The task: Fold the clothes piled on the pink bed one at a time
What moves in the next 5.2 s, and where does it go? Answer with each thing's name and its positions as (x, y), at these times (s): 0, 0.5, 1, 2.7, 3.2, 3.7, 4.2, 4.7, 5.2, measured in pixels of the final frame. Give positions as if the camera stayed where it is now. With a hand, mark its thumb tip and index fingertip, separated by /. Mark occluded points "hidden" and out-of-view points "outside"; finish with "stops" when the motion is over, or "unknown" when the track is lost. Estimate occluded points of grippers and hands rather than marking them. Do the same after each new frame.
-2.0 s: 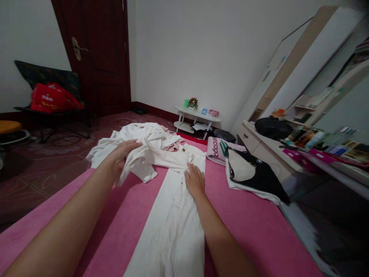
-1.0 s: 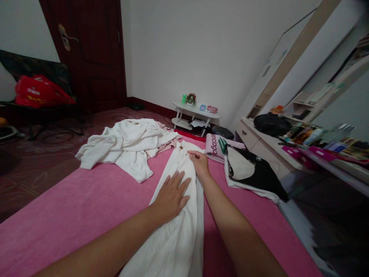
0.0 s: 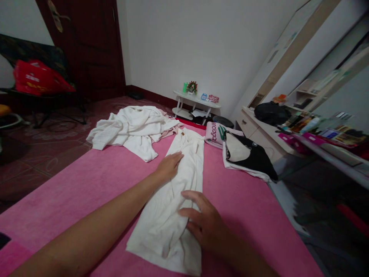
white long-sleeved top with dark buttons: (176, 196) (178, 198) (185, 200) (186, 206) (187, 172) (186, 175) (188, 165) (223, 127) hidden
left hand: (177, 163)/(185, 155) (165, 199)/(185, 179) (183, 229)/(197, 190) outside (174, 153)/(173, 151) (181, 163)/(177, 161) (165, 152)/(163, 151) (167, 155)/(166, 157) (164, 155)/(167, 157)
right hand: (190, 224)/(178, 217) (206, 200)/(200, 200) (203, 196)/(198, 195) (195, 242)/(189, 246) (203, 163)/(207, 156) (183, 170)/(182, 162) (187, 186)/(185, 172) (267, 110)/(253, 115) unknown

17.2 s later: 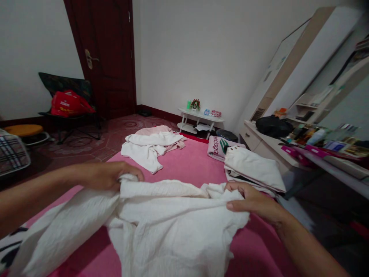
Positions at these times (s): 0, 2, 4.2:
white crinkled blouse: (170, 227) (177, 184) (179, 211)
left hand: (129, 180)/(138, 178) (151, 241)/(163, 228) (132, 219)/(140, 214)
right hand: (227, 195)/(226, 190) (223, 230)/(209, 224) (235, 233)/(227, 227)

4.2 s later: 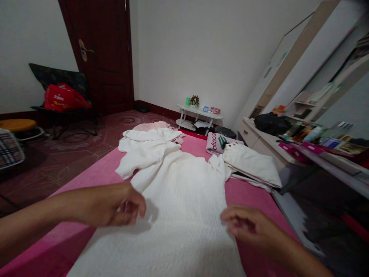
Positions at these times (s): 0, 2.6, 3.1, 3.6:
left hand: (130, 215)/(138, 210) (161, 166)/(166, 156) unknown
right hand: (233, 227)/(225, 222) (213, 205)/(208, 191) (234, 276)/(214, 246) outside

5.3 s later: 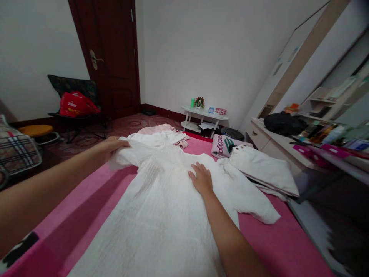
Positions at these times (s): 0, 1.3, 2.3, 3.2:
white crinkled blouse: (170, 212) (173, 222) (196, 205) (192, 208)
left hand: (134, 142)/(131, 144) (131, 221)/(121, 225) (191, 208)/(198, 197) (173, 184)/(175, 169)
right hand: (190, 172)/(192, 165) (193, 159)/(194, 160) unknown

